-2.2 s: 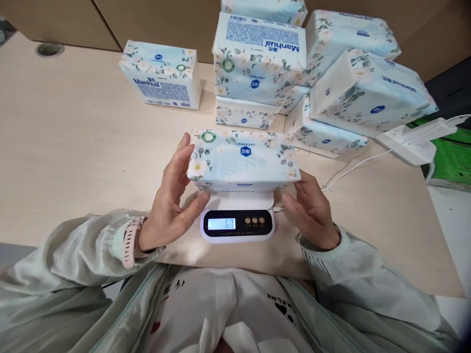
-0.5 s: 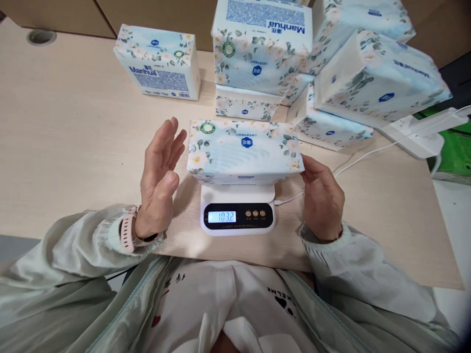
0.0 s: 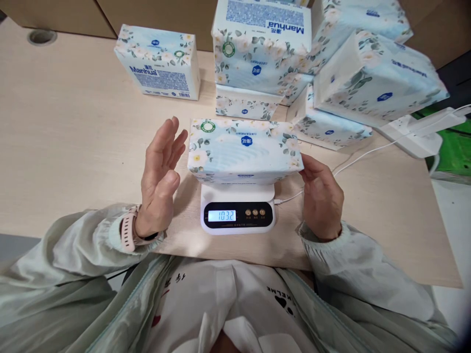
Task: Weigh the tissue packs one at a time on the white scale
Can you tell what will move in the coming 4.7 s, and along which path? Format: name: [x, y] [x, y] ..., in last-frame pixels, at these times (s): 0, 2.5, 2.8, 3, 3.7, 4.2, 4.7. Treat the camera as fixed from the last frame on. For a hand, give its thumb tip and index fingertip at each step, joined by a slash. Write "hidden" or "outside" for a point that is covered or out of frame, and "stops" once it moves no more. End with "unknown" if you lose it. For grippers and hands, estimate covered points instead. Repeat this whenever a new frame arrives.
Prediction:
blue floral tissue pack: [262, 44] [262, 44] [261, 49] [244, 132] outside stops
left hand: [171, 186]/[166, 125] [178, 31]/[190, 19] [189, 53]/[229, 45] [171, 188]/[187, 139] [161, 169]/[177, 142] [155, 167]/[184, 146] [156, 172]/[183, 146]
right hand: [310, 180]/[298, 153] [295, 67]/[319, 37] [308, 76]/[309, 17] [289, 186]/[303, 127] [300, 187]/[294, 156] [298, 188]/[291, 158] [301, 185]/[292, 158]

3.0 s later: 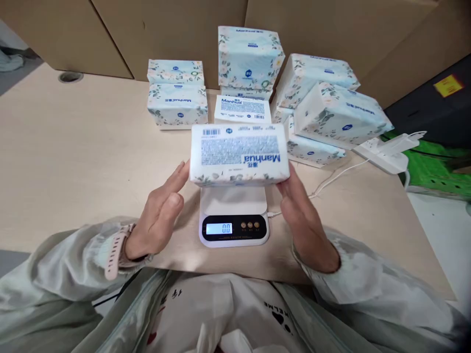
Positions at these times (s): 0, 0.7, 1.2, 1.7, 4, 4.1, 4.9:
blue floral tissue pack: [238, 154] [166, 43] stops
blue floral tissue pack: [243, 110] [243, 110] [243, 110] [243, 110] [245, 115] [248, 118] [236, 168]
left hand: [177, 201]/[192, 161] [168, 185]/[183, 163] [164, 183]/[189, 166] [165, 188]/[188, 166] unknown
right hand: [277, 199]/[284, 152] [289, 201]/[282, 174] [287, 202]/[279, 176] [288, 199]/[280, 176] [264, 125]/[260, 102] [276, 145]/[270, 111] [312, 192]/[302, 159]

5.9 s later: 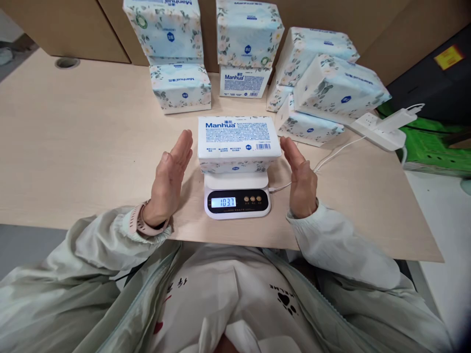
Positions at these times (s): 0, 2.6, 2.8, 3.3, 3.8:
blue floral tissue pack: [248, 33] [258, 7] [249, 105] [171, 92] [171, 92]
left hand: [158, 151]/[192, 131] outside [195, 128]/[213, 90] [164, 147]/[180, 130] [159, 149]/[181, 136]
right hand: [305, 162]/[286, 138] [292, 34]/[284, 17] [280, 130]/[281, 95] [298, 173]/[298, 144] [302, 171]/[293, 147]

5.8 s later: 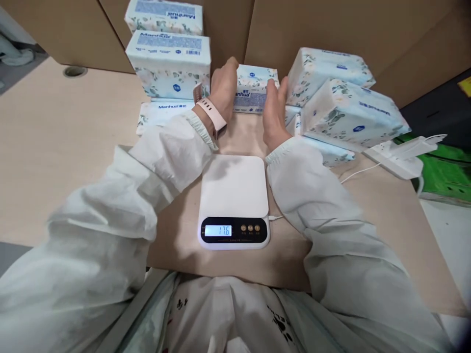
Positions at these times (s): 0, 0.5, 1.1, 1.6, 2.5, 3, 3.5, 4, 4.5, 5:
blue floral tissue pack: [254, 88] [255, 90] [241, 164] [241, 164] [180, 99] [154, 94] stops
blue floral tissue pack: [354, 116] [354, 116] [354, 116] [354, 116] [354, 116] [354, 116] [356, 120] [239, 173] stops
right hand: [273, 79]/[284, 79] [287, 119]/[297, 88] [295, 203]/[298, 173] [295, 203]/[287, 176] [221, 126]/[227, 95] [238, 138]/[235, 115] [362, 141]/[367, 76] [271, 216]/[284, 169] [306, 193]/[293, 170] [307, 196]/[292, 173]

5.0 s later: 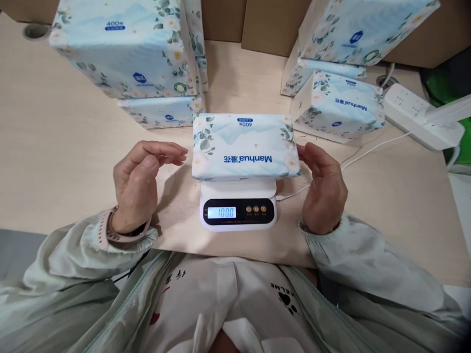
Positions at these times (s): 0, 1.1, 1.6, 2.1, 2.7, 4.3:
blue floral tissue pack: [245, 147] [247, 51] [246, 59] stops
blue floral tissue pack: [338, 107] [338, 107] [341, 106] [251, 143] [244, 151] [244, 151]
left hand: [155, 146]/[177, 152] [244, 47]/[228, 24] [329, 65]/[338, 82] [146, 138]/[182, 106] [139, 138]/[165, 133] [152, 157]/[171, 175]
right hand: [323, 172]/[306, 146] [251, 74]/[267, 41] [412, 101]/[380, 100] [310, 174]/[298, 129] [356, 158]/[322, 133] [358, 159]/[307, 147]

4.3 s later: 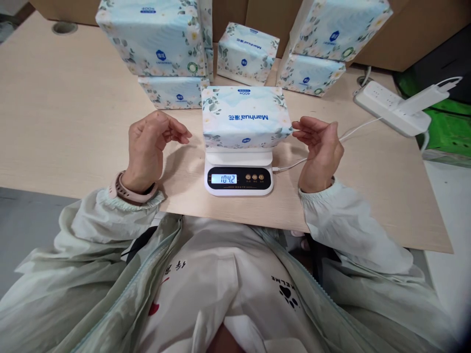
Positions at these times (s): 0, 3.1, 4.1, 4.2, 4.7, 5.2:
blue floral tissue pack: [339, 28] [253, 106] [248, 121] stops
left hand: [169, 114]/[183, 132] [219, 127]/[244, 130] [147, 73]/[195, 101] [148, 75]/[194, 102] [136, 84]/[188, 109] [135, 86]/[183, 111]
right hand: [338, 122]/[298, 120] [286, 130]/[277, 91] [337, 135]/[316, 104] [334, 137]/[315, 104] [345, 144]/[320, 111] [348, 139]/[345, 106]

